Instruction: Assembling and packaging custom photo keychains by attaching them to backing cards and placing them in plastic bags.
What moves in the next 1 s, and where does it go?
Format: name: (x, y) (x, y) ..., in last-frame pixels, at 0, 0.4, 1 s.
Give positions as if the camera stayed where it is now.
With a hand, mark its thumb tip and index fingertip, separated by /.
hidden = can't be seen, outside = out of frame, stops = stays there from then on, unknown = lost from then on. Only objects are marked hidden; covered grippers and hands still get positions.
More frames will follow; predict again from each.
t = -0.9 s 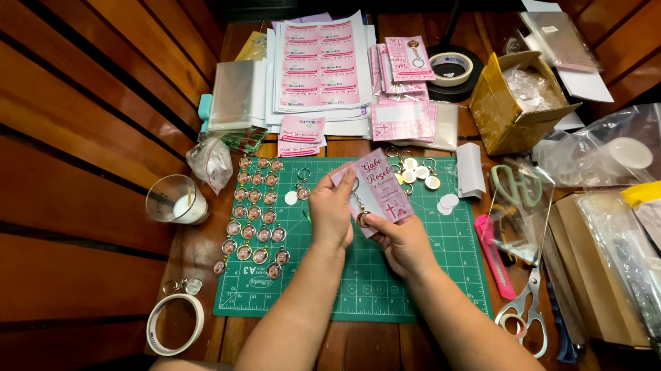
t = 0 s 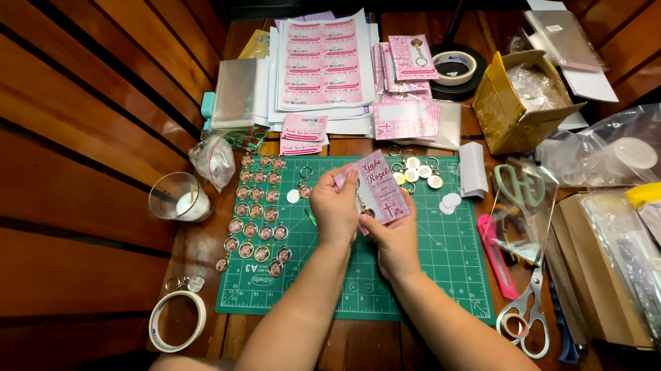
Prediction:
pink backing card with photo keychain: (372, 191) (367, 192) (347, 192)
right hand: (362, 214)/(400, 189) (360, 216)/(376, 198) (401, 206)/(423, 188)

